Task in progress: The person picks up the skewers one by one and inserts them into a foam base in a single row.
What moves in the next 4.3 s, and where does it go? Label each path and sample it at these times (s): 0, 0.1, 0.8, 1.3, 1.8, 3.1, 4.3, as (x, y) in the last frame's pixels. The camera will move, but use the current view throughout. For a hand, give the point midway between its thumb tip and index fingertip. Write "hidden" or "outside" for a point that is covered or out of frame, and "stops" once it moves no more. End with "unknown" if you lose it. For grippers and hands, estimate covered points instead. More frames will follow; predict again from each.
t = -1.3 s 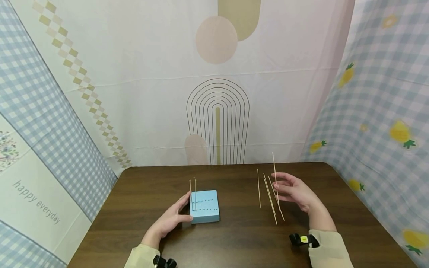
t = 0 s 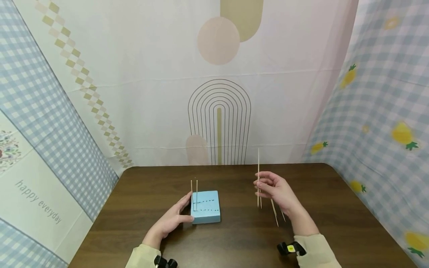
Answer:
thin wooden skewer: (259, 177) (253, 179) (229, 180) (215, 180) (207, 185) (203, 191) (202, 195)
right hand: (257, 180) (251, 182) (228, 185) (213, 184) (205, 192) (202, 198) (201, 203)

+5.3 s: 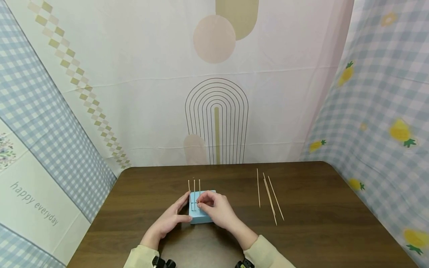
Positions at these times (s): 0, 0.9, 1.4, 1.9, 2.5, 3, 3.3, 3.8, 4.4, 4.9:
right hand: (199, 203) (200, 204) (200, 203) (202, 202) (207, 197) (239, 191) (257, 189) (270, 187) (274, 191) (274, 195)

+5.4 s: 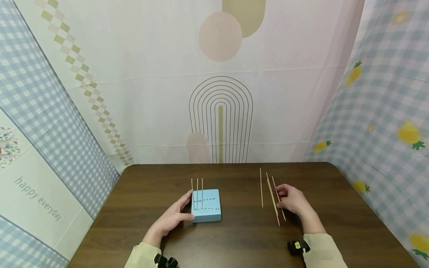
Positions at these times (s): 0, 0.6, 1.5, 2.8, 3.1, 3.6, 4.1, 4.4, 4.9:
thin wooden skewer: (279, 199) (278, 199) (279, 194) (271, 175) (271, 173) (271, 168) (263, 169) (245, 175) (226, 179)
right hand: (278, 197) (279, 197) (281, 193) (270, 177) (270, 175) (269, 173) (261, 175) (244, 183) (221, 188)

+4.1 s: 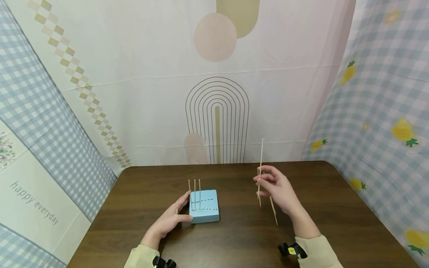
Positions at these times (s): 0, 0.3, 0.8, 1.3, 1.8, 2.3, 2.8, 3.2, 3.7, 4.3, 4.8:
thin wooden skewer: (260, 169) (242, 175) (223, 179) (211, 183) (208, 184) (207, 188) (205, 192) stops
right hand: (258, 175) (241, 183) (219, 189) (208, 191) (206, 193) (204, 197) (204, 201) (204, 202) stops

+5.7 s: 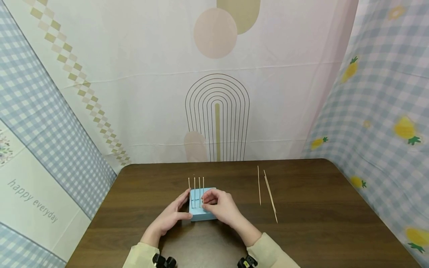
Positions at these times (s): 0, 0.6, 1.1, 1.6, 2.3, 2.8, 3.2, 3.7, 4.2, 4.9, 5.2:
right hand: (204, 203) (205, 202) (208, 201) (213, 199) (252, 187) (270, 186) (273, 191) (274, 193) (275, 194) stops

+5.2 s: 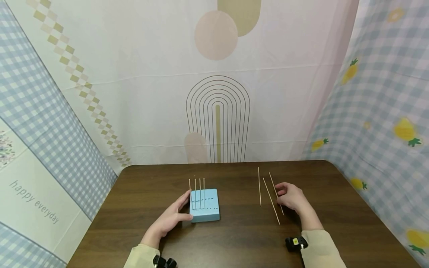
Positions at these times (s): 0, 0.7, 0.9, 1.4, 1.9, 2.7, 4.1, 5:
thin wooden skewer: (276, 193) (276, 188) (273, 185) (262, 176) (255, 175) (236, 176) (213, 185) (210, 188)
right hand: (278, 194) (278, 187) (275, 185) (264, 180) (255, 180) (235, 182) (210, 196) (208, 200)

